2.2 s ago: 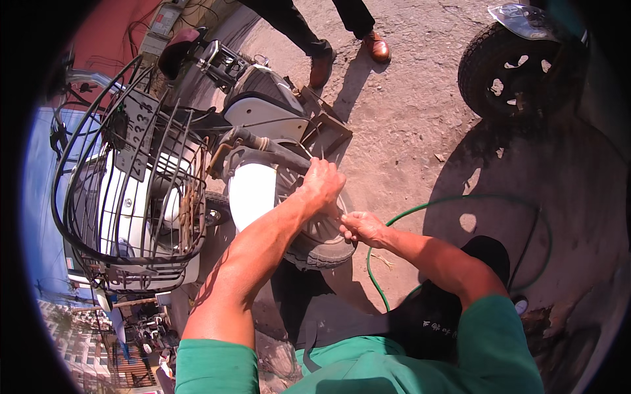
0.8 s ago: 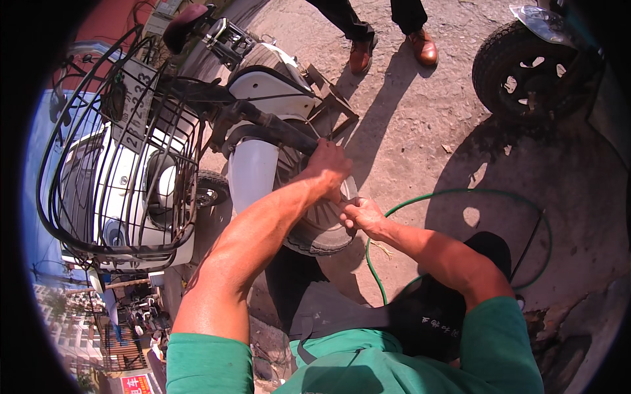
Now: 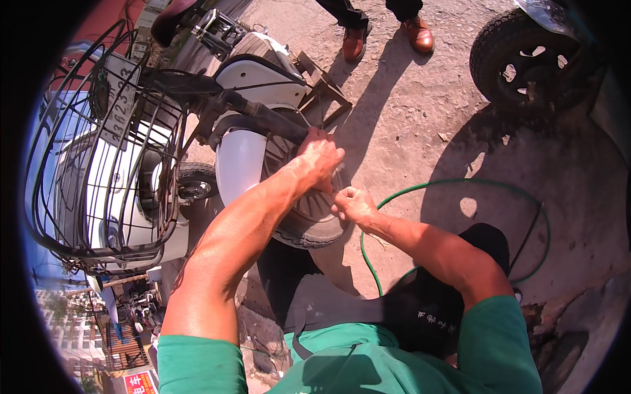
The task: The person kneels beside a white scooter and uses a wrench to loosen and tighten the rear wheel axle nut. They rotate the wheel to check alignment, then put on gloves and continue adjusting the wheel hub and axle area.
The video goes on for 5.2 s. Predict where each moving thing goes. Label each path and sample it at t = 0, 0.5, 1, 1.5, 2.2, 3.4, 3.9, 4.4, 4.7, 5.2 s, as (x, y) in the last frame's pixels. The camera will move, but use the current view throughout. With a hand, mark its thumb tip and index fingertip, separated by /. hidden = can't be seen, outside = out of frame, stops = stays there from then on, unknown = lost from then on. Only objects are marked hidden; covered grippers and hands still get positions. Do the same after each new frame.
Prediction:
scooter front wheel: (301, 195) (301, 195) (301, 195) (301, 195) (293, 188) (290, 204) (290, 204) (290, 204) (290, 204) (295, 202)
small metal brake adjuster nut: (335, 199) (338, 198) (339, 198) (356, 193) hidden hidden (332, 188) stops
left hand: (322, 191)/(328, 157) (323, 189)/(330, 156) (325, 189)/(330, 155) (374, 169)/(366, 139) (290, 229)/(273, 205) (354, 291)/(356, 270) (360, 283)/(358, 265) (364, 284)/(360, 266) (358, 287)/(361, 265) (322, 254)/(319, 239)
right hand: (334, 197)/(336, 201) (334, 202)/(340, 200) (339, 193)/(339, 197) (352, 179)/(350, 188) (312, 166)/(317, 166) (319, 155)/(329, 159) (324, 154)/(334, 158) (324, 153)/(333, 155) (317, 158)/(329, 160) (313, 158)/(325, 158)

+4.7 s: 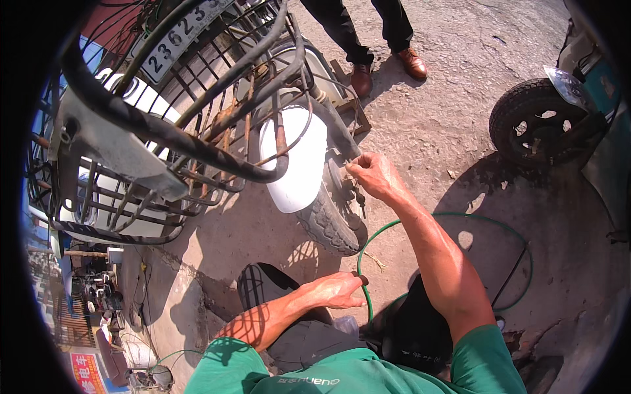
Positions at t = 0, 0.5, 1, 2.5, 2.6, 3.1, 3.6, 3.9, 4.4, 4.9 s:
scooter front wheel: (325, 202) (333, 204) (337, 201) (336, 207) (337, 206) (337, 209) (333, 214) (339, 213) (345, 211) (339, 202)
left hand: (362, 303)/(364, 282) (334, 266)/(328, 250) (332, 235)/(318, 197) (347, 249)/(337, 228) (347, 245)/(337, 220) (345, 247)/(338, 227) (340, 219)/(328, 183) (344, 202)/(329, 178) (362, 240)/(347, 201) (359, 275)/(347, 245)
right hand: (349, 167)/(355, 172) (346, 166)/(353, 170) (352, 159)/(370, 160) (347, 161)/(356, 178) stops

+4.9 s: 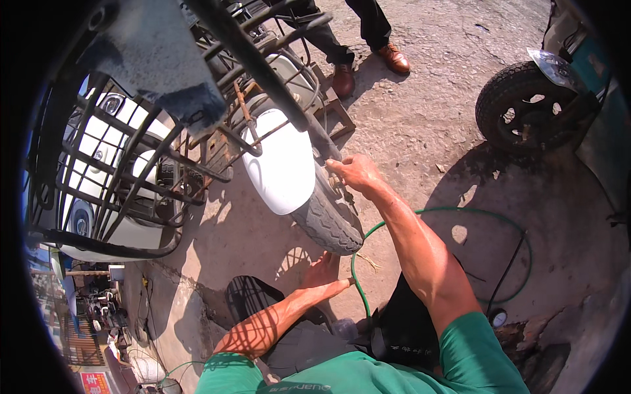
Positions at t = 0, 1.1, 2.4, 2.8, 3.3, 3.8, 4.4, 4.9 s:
left hand: (352, 278)/(338, 248) (362, 299)/(364, 276) (323, 236)/(317, 193) (334, 220)/(320, 184) (340, 225)/(327, 193) (343, 231)/(334, 204) (340, 229)/(325, 201) (339, 233)/(320, 198)

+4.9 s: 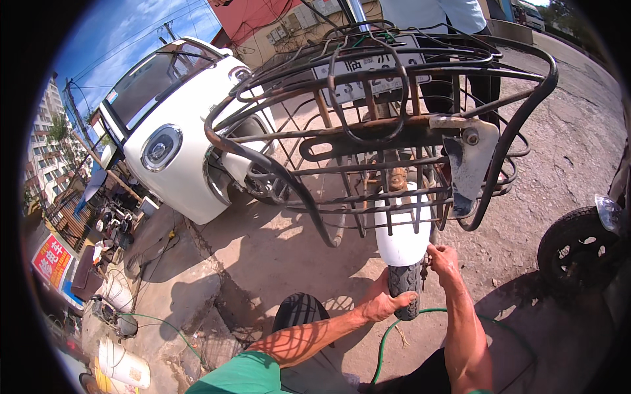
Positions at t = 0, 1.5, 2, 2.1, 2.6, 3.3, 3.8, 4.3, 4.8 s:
left hand: (415, 297)/(409, 264) (404, 299)/(401, 282) (405, 297)/(402, 278) (405, 295)/(401, 275) (403, 296)/(398, 276) (412, 295)/(409, 266) (414, 295)/(404, 262) (410, 306)/(407, 270) (417, 308)/(407, 278)
right hand: (425, 243)/(426, 255) (422, 242)/(423, 256) (421, 241)/(423, 254) (421, 242)/(423, 255) (421, 242)/(422, 257) (418, 265)/(417, 258) (390, 269)/(399, 253) (392, 285)/(401, 265) (403, 282)/(411, 266)

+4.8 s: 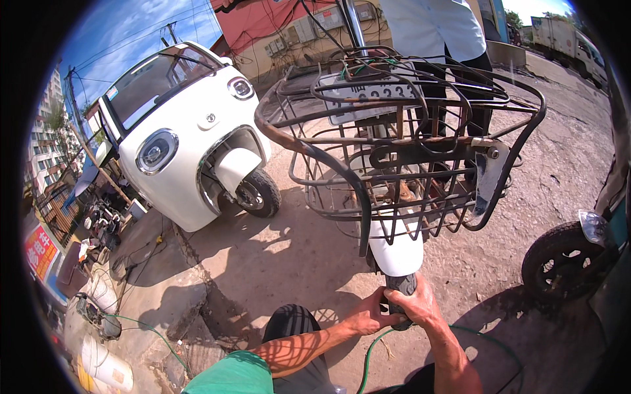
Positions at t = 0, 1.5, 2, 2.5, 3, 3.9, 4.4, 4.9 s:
scooter front wheel: (399, 293) (403, 275) (395, 272) (388, 272) (376, 267) stops
left hand: (403, 319)/(394, 292) (408, 310)/(421, 294) (396, 286)/(420, 265) (384, 284)/(409, 262) (383, 284)/(409, 268) stops
right hand: (389, 294)/(397, 280) (362, 294)/(377, 279) (346, 312)/(377, 281) (344, 324)/(359, 303) (389, 292)/(383, 292) (390, 290)/(377, 290) (379, 298)/(378, 300) (378, 296)/(381, 297)

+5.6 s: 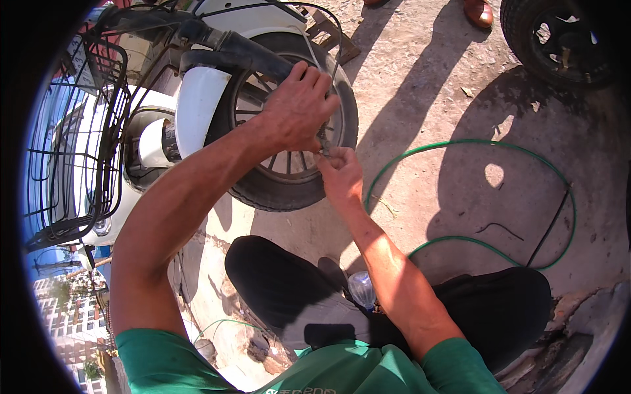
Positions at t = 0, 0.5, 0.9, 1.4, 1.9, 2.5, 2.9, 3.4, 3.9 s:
left hand: (311, 139)/(324, 102) (310, 138)/(326, 100) (312, 136)/(329, 97) (322, 138)/(337, 92) (339, 92)/(328, 52) (311, 137)/(326, 94) (314, 135)/(325, 92) stops

